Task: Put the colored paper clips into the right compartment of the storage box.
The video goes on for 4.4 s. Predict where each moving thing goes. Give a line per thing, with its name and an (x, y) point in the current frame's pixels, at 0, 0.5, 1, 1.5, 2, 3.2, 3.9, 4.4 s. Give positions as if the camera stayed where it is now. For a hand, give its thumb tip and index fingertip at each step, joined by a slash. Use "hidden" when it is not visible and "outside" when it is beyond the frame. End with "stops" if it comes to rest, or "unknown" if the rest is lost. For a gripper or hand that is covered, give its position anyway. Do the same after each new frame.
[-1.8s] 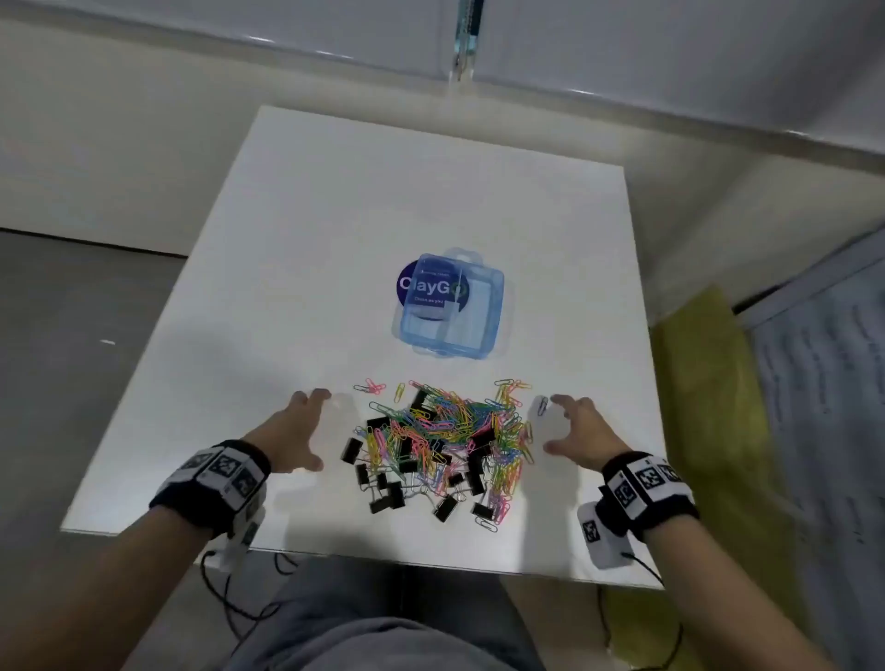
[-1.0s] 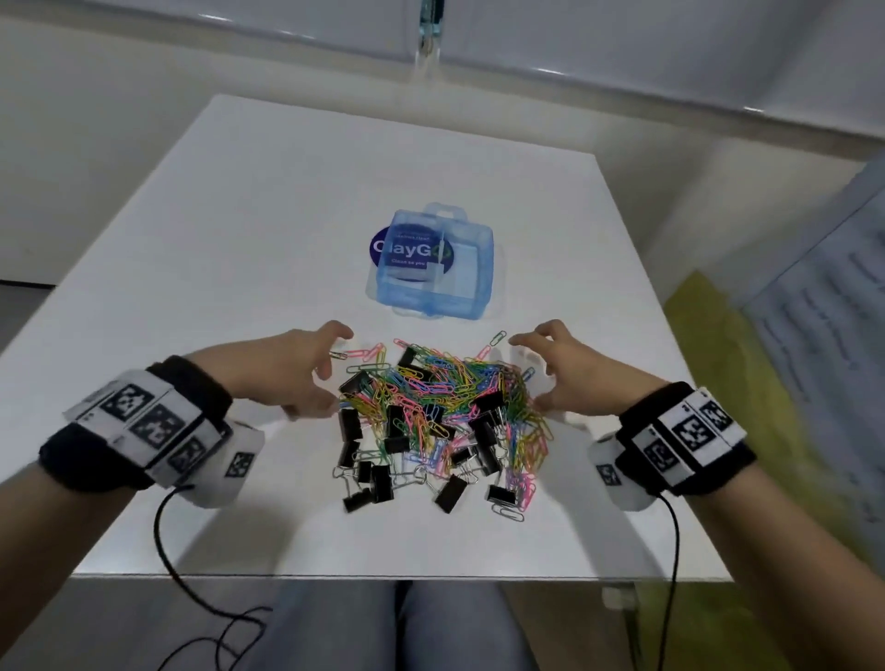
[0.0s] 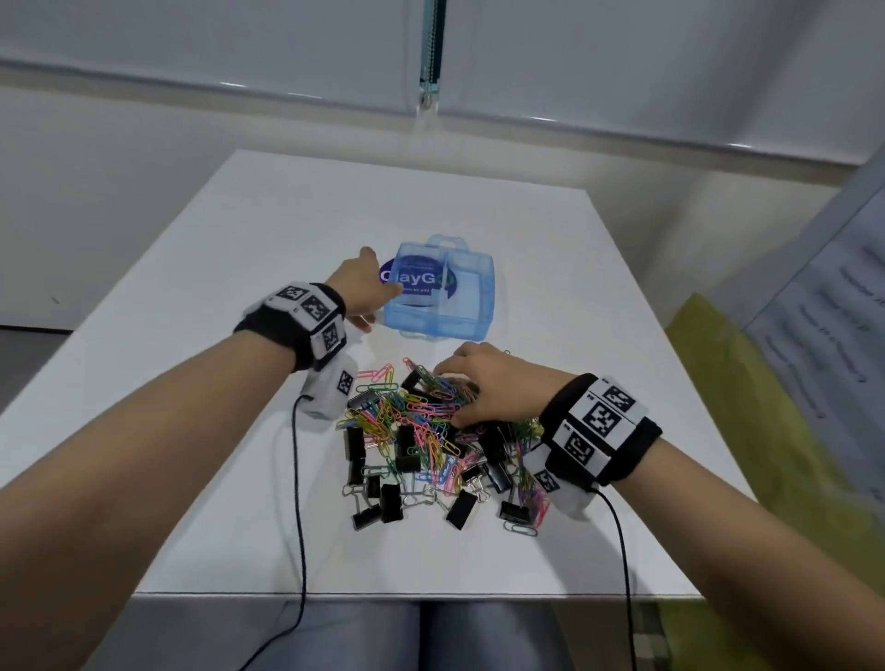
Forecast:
translucent blue storage box: (438, 291) (434, 314) (440, 317) (442, 318) (442, 318) (441, 317) (450, 316) (451, 316)
bunch of colored paper clips: hidden (453, 392) (487, 332) (463, 329) (463, 329) hidden hidden hidden
bunch of colored paper clips: hidden hidden hidden hidden (480, 396) (466, 324) stops
left hand: (403, 286)/(380, 269) (372, 324)/(369, 301) (392, 330)/(384, 310) (345, 371)/(364, 343) (371, 332)/(374, 335) (430, 318)/(421, 286) (435, 343)/(431, 320) (431, 342)/(428, 328)
right hand: (447, 423)/(433, 370) (452, 403)/(445, 385) (473, 318)/(475, 318) (538, 319)/(516, 309) (480, 404)/(461, 380) (476, 318)/(467, 303) (484, 346)/(493, 334) (485, 344)/(493, 341)

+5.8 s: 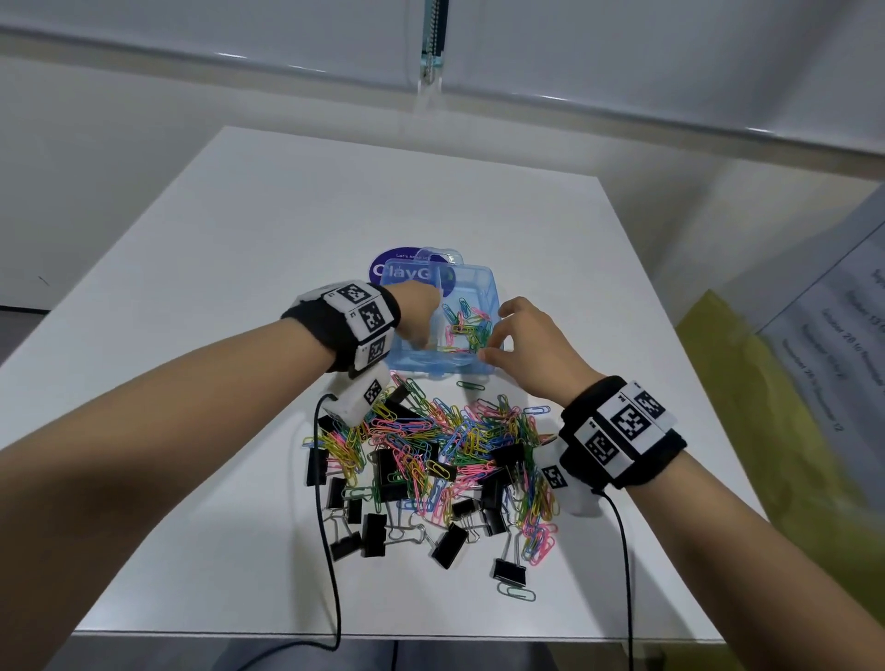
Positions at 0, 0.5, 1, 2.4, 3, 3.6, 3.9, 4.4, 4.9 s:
translucent blue storage box: (442, 318) (435, 317) (430, 316) stops
bunch of colored paper clips: hidden hidden hidden (464, 402) (467, 313) (461, 320) (458, 323) (454, 330) (454, 330)
left hand: (423, 340)/(408, 324) (424, 281)/(409, 239) (374, 322)/(370, 285) (371, 309)/(354, 274) (366, 318)/(362, 290) stops
right hand: (481, 351)/(490, 353) (458, 338)/(456, 308) (450, 353)/(442, 328) (465, 407)/(459, 402) (474, 295)/(471, 291) (418, 339)/(428, 347) (425, 340)/(426, 331) (531, 417)/(508, 356) (504, 432)/(470, 379)

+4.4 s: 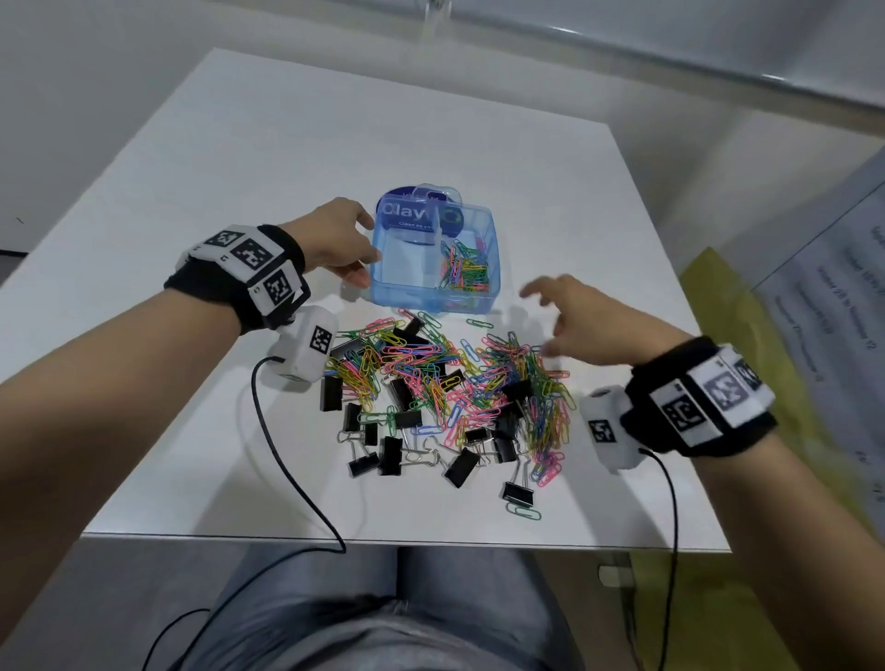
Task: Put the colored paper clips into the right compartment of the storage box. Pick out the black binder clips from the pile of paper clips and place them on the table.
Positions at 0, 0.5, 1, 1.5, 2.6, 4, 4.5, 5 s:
pile of colored paper clips: (445, 380) (441, 375) (432, 375) (434, 377) (434, 377) (441, 379) (428, 376) (430, 375)
bunch of colored paper clips: hidden hidden (469, 354) (505, 277) hidden hidden hidden hidden
black binder clip: (412, 329) (412, 329) (412, 329) (412, 329) (412, 329) (414, 329) (325, 305) (326, 302)
black binder clip: hidden hidden hidden (494, 405) (497, 407) hidden (564, 331) (564, 331)
left hand: (375, 252)/(368, 223) (376, 251)/(368, 223) (377, 251)/(369, 224) (377, 250)/(369, 223) (455, 275)/(453, 264) (434, 315)/(438, 311) (330, 298)/(331, 282) (375, 265)/(358, 237)
right hand: (540, 352)/(519, 294) (513, 366)/(480, 315) (479, 356)/(470, 346) (499, 258)/(498, 254) (488, 425)/(481, 394) (506, 369)/(492, 335) (464, 377)/(465, 319) (472, 358)/(464, 354)

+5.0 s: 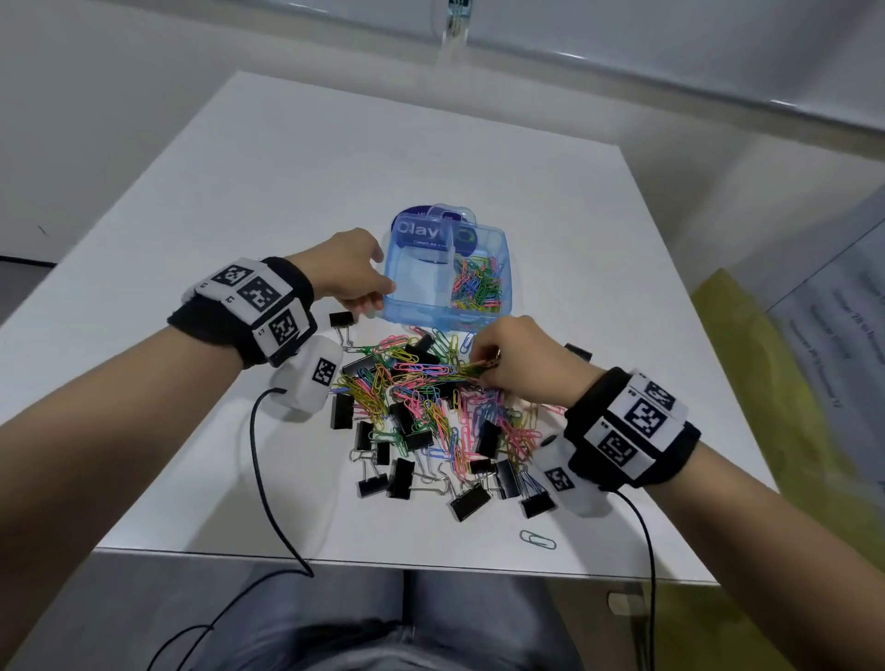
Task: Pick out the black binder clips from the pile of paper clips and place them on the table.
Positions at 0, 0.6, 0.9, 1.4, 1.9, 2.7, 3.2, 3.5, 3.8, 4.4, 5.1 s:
pile of colored paper clips: (440, 396) (440, 396) (440, 396) (451, 413) stops
bunch of colored paper clips: (477, 365) (481, 278) hidden hidden hidden hidden hidden hidden hidden hidden hidden
bunch of colored paper clips: hidden hidden hidden (471, 373) (501, 345) hidden hidden hidden hidden hidden hidden
large black binder clip: hidden hidden (427, 343) (437, 363) (442, 356) (437, 355) (421, 317) (432, 327) (442, 330) (493, 323) (552, 317)
small black binder clip: hidden hidden hidden hidden hidden hidden hidden (494, 335) (504, 340) (520, 300) (558, 321)
left hand: (390, 283)/(374, 255) (424, 281)/(406, 276) (429, 356)/(405, 339) (412, 361)/(422, 355) (450, 374)/(425, 351) (418, 360)/(433, 346) (411, 335)/(419, 324) (420, 343)/(428, 332) (432, 346)/(440, 334) (437, 351)/(453, 330) (424, 372)/(423, 344)
right hand: (485, 378)/(477, 374) (485, 283)/(478, 272) (536, 426)/(514, 370) (473, 410)/(462, 358) (500, 345)/(498, 338) (472, 345)/(439, 343) (474, 370)/(474, 367) (481, 353)/(487, 340) (491, 358)/(503, 351) (510, 317)/(521, 311) (550, 390)/(542, 360)

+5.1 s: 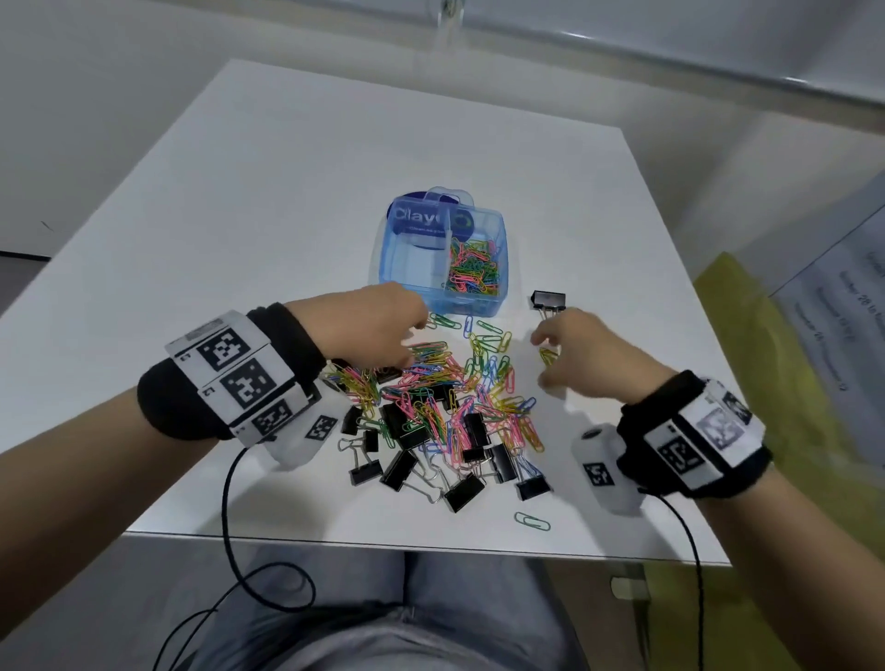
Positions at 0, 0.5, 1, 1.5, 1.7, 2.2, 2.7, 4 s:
pile of colored paper clips: (454, 392) (437, 393) (435, 392) (441, 399) stops
bunch of colored paper clips: hidden hidden hidden (458, 354) (479, 321) (474, 265) (468, 275) hidden
small black binder clip: (555, 305) (581, 317) stops
left hand: (418, 357)/(418, 329) (343, 389)/(345, 355) (369, 345)/(379, 322) (391, 261)/(367, 238) (391, 271)/(372, 249) (394, 277)/(375, 255) (393, 278)/(374, 255) (450, 362)/(425, 341)
right hand: (546, 374)/(538, 344) (463, 359)/(423, 334) (480, 393)/(429, 335) (457, 357)/(448, 346) (476, 326)/(470, 314) (483, 240)/(485, 228) (494, 257)/(465, 260) (481, 369)/(469, 372)

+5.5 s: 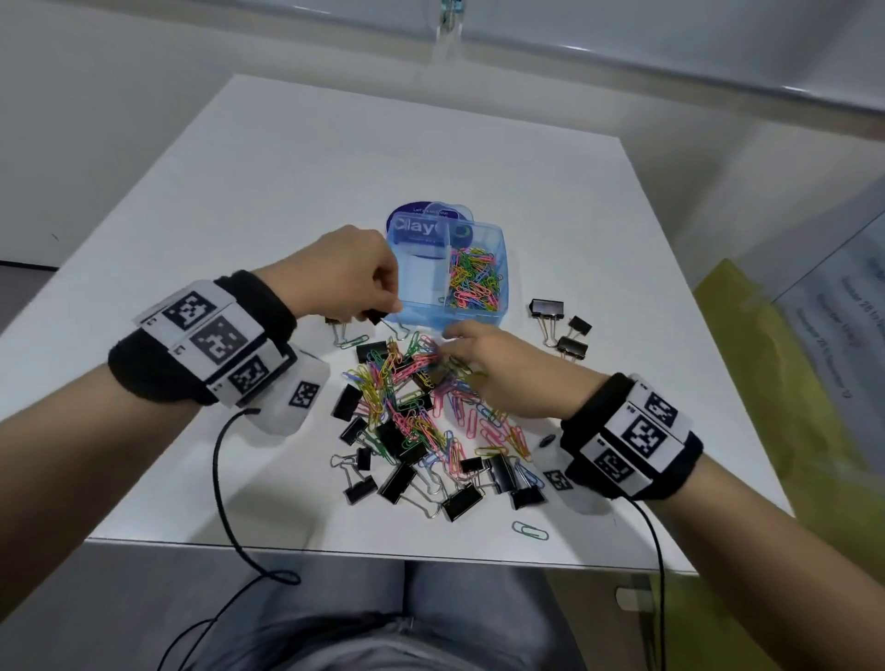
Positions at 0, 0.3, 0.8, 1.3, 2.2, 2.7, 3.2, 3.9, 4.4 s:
pile of colored paper clips: (436, 401) (430, 411) (443, 400) (443, 400) (443, 400) (443, 400) (443, 400) (442, 422) (453, 408)
black binder clip: (375, 314) (327, 315) hidden hidden hidden (298, 315) stops
black binder clip: (372, 351) (372, 351) (402, 367) (439, 345) (545, 342) (542, 345) (542, 345) (542, 345) hidden
black binder clip: (347, 401) (347, 401) (347, 401) (359, 390) (344, 317) (361, 303) (336, 312) (336, 312) hidden
left hand: (401, 303)/(390, 307) (347, 300)/(334, 299) (345, 387)/(343, 351) (354, 400)/(367, 372) (364, 303)/(372, 309) (373, 285)/(384, 285) (331, 292)/(339, 287) (315, 307)/(318, 292) (417, 381)/(431, 349)
right hand: (480, 376)/(440, 355) (446, 353)/(402, 344) (424, 358)/(404, 358) (442, 357)/(450, 356) (544, 327)/(545, 329) (377, 339)/(392, 325) (476, 265)/(478, 291) (437, 376)/(394, 378) (475, 392)/(459, 348)

